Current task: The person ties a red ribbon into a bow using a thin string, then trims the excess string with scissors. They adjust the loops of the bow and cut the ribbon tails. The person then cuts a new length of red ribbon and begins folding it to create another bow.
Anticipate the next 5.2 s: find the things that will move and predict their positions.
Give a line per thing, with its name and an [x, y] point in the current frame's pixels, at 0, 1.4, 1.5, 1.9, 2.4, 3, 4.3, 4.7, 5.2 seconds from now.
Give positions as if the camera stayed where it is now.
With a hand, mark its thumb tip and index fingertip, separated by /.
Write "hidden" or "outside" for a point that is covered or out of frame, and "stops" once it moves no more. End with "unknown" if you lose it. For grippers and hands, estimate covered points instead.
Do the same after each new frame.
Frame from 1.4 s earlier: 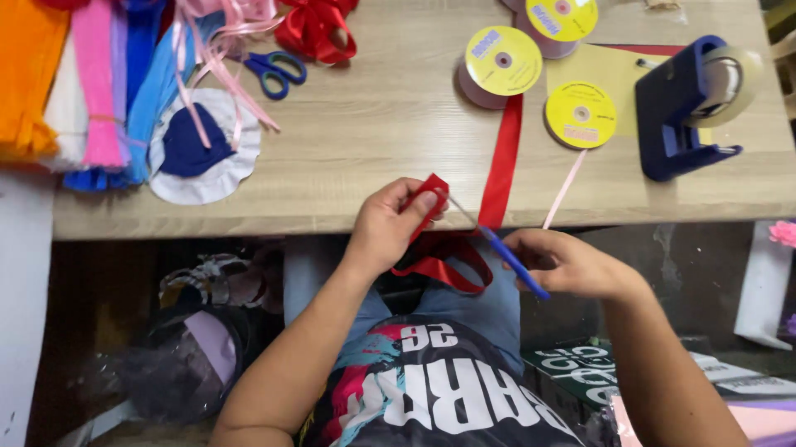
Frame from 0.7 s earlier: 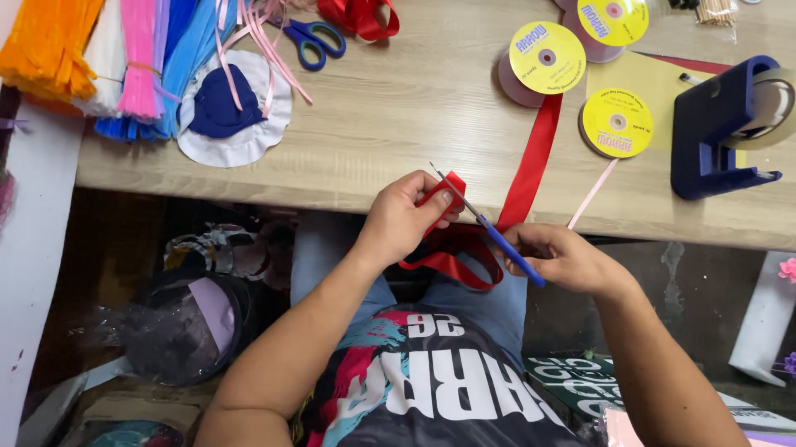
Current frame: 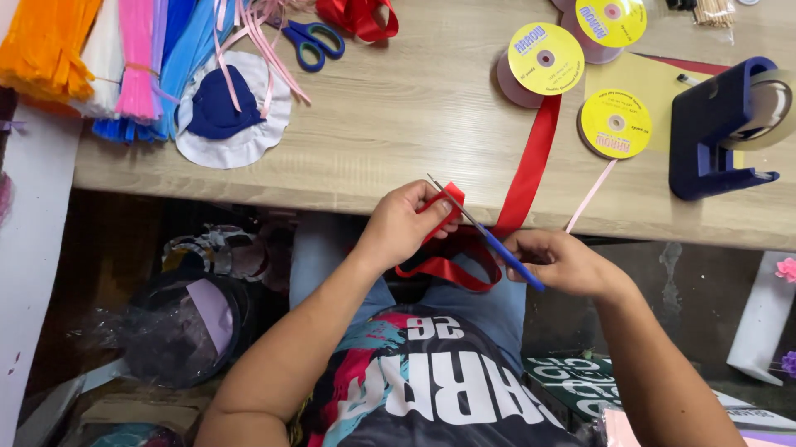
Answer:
large blue-handled scissors: [489, 236] [604, 157] stops
red satin ribbon: [450, 255] [440, 234] [452, 225] [456, 220] [436, 226] [477, 208] [469, 201] [478, 194] [481, 187]
left hand: [449, 205]/[450, 208] [451, 184]/[449, 176] [458, 180]/[453, 170] [436, 206]/[457, 181] [428, 177]/[443, 165] [446, 212]/[464, 199] [459, 196]/[458, 179] [479, 206]/[467, 187] [481, 202]/[474, 192]
right hand: [500, 273]/[497, 265] [549, 198]/[560, 168] [471, 227]/[480, 186] [445, 219]/[444, 215] [442, 254]/[440, 251] [483, 209]/[479, 212] [473, 202]/[475, 189] [484, 193]/[481, 189] [491, 194]/[490, 190]

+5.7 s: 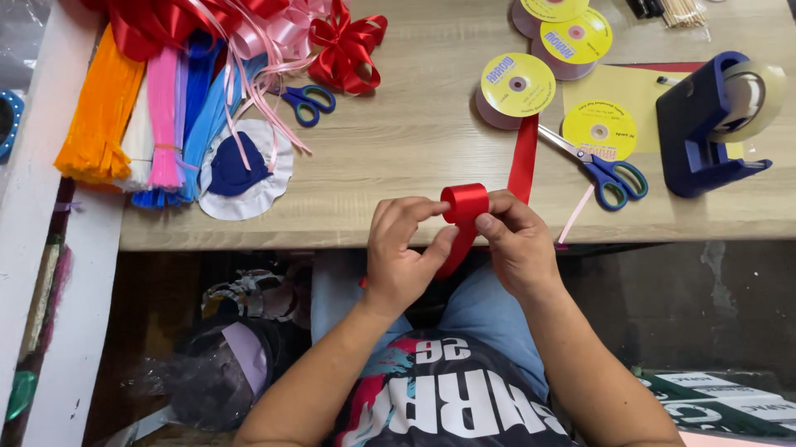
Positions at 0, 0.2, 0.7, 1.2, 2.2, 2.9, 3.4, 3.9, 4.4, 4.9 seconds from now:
red satin ribbon: [466, 209] [467, 212] [466, 210] [461, 213] [447, 218] [445, 221] [446, 224] [449, 227] [449, 228] [456, 224]
left hand: [457, 227]/[448, 208] [466, 230]/[454, 218] [465, 227]/[453, 223] [464, 228]/[448, 222] [447, 229]/[444, 223] [456, 234]/[443, 232] [459, 234]/[446, 234] [461, 236]/[447, 238] stops
right hand: [477, 215]/[477, 213] [480, 216]/[481, 214] [480, 218]/[481, 215] [472, 224]/[478, 222] [463, 229]/[467, 225] [463, 238]/[468, 229] [463, 236]/[470, 230] [466, 240]/[474, 237] [467, 237]/[476, 236] [470, 235]/[478, 236]

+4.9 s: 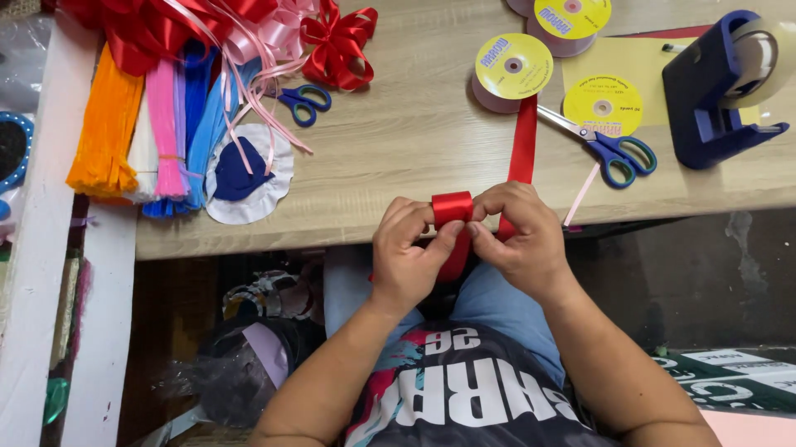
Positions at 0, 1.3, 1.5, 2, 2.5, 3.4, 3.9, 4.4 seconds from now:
red satin ribbon: [453, 211] [461, 217] [459, 212] [460, 209] [464, 207] [463, 208] [467, 207] [471, 205]

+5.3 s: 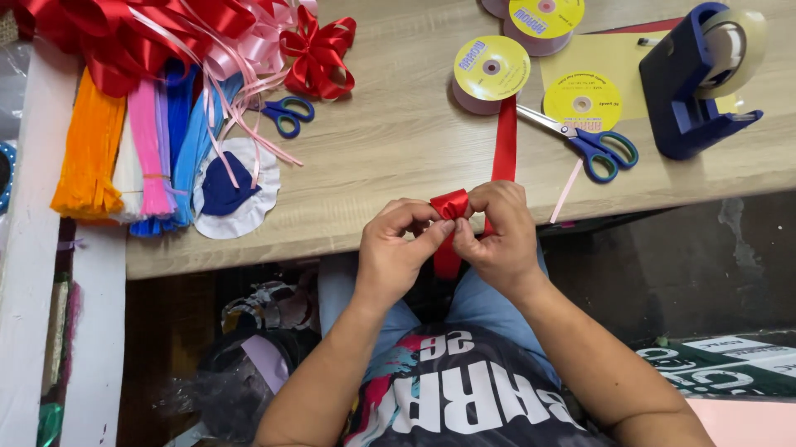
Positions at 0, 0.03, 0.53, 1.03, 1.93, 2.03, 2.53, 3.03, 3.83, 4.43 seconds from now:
red satin ribbon: [450, 209] [450, 209] [450, 206] [449, 205] [449, 209] [448, 209] [449, 210] [449, 193] [436, 187] [438, 185]
left hand: [449, 222]/[439, 219] [449, 223]/[440, 219] [442, 214]/[433, 212] [444, 219]/[438, 217] [453, 223]/[444, 217] [453, 223]/[443, 217] [452, 225]/[440, 218] [448, 202]/[442, 194] [434, 192]/[426, 197] [440, 193]/[435, 189]
right hand: [455, 216]/[467, 219] [456, 216]/[467, 218] [456, 212]/[467, 215] [452, 214]/[468, 216] [452, 218]/[464, 217] [452, 218]/[462, 217] [456, 223]/[461, 217] [459, 223]/[454, 195] [455, 217]/[449, 187] [449, 211]/[451, 194]

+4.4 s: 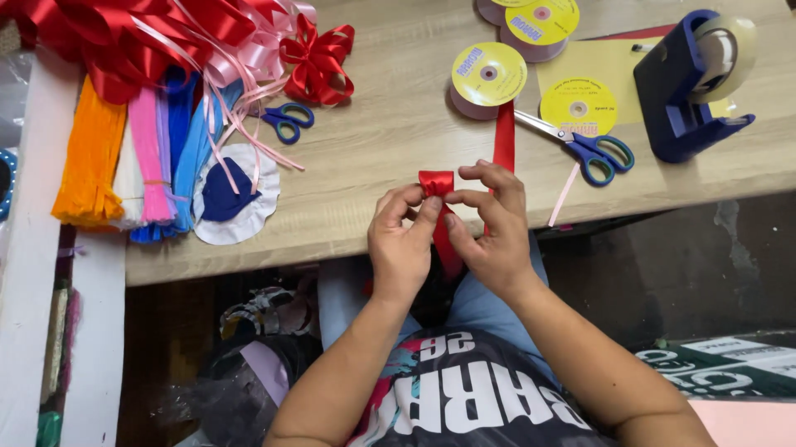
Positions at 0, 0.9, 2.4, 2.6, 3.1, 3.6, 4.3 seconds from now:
red satin ribbon: [437, 190] [437, 197] [442, 207] [448, 210] [430, 226] [466, 219] [435, 225]
left hand: [439, 198]/[434, 194] [435, 203]/[429, 202] [420, 199]/[428, 200] [423, 201]/[429, 202] [397, 197]/[397, 183] [447, 212]/[453, 210] [419, 198]/[420, 191]
right hand: [448, 215]/[450, 199] [459, 236]/[446, 208] [445, 236]/[450, 220] [467, 248]/[464, 236] [506, 228]/[493, 221] [465, 217]/[481, 193] [469, 233]/[470, 216]

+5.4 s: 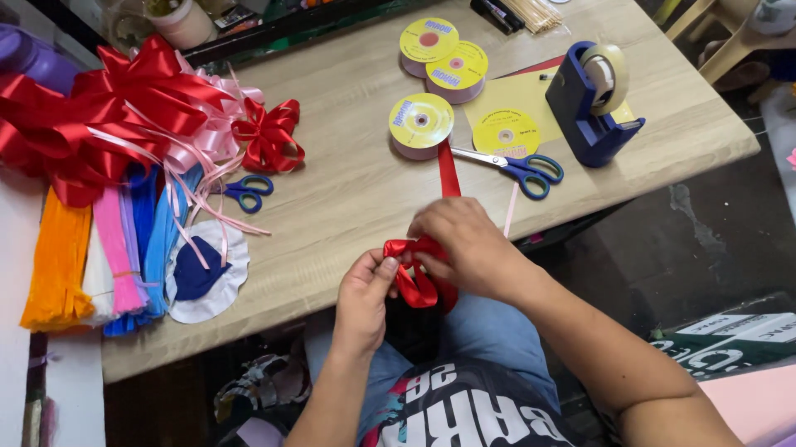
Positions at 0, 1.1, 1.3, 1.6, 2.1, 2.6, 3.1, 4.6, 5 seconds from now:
red satin ribbon: [413, 271] [409, 246] [415, 245] [413, 245] [407, 236] [410, 245] [410, 243] [414, 244] [408, 237]
left hand: [394, 258]/[400, 254] [393, 246]/[396, 240] [391, 245]/[394, 241] [393, 241]/[396, 240] [396, 235]/[398, 235] [397, 233]/[403, 234] [400, 234]/[404, 236] [400, 238]/[404, 239] [397, 239]/[401, 242]
right hand: [415, 258]/[415, 236] [412, 235]/[415, 215] [417, 231]/[426, 210] [419, 232]/[428, 224] [414, 235]/[427, 230] [417, 235]/[423, 226] [414, 233]/[425, 228] [416, 236]/[423, 232] [409, 238]/[418, 232]

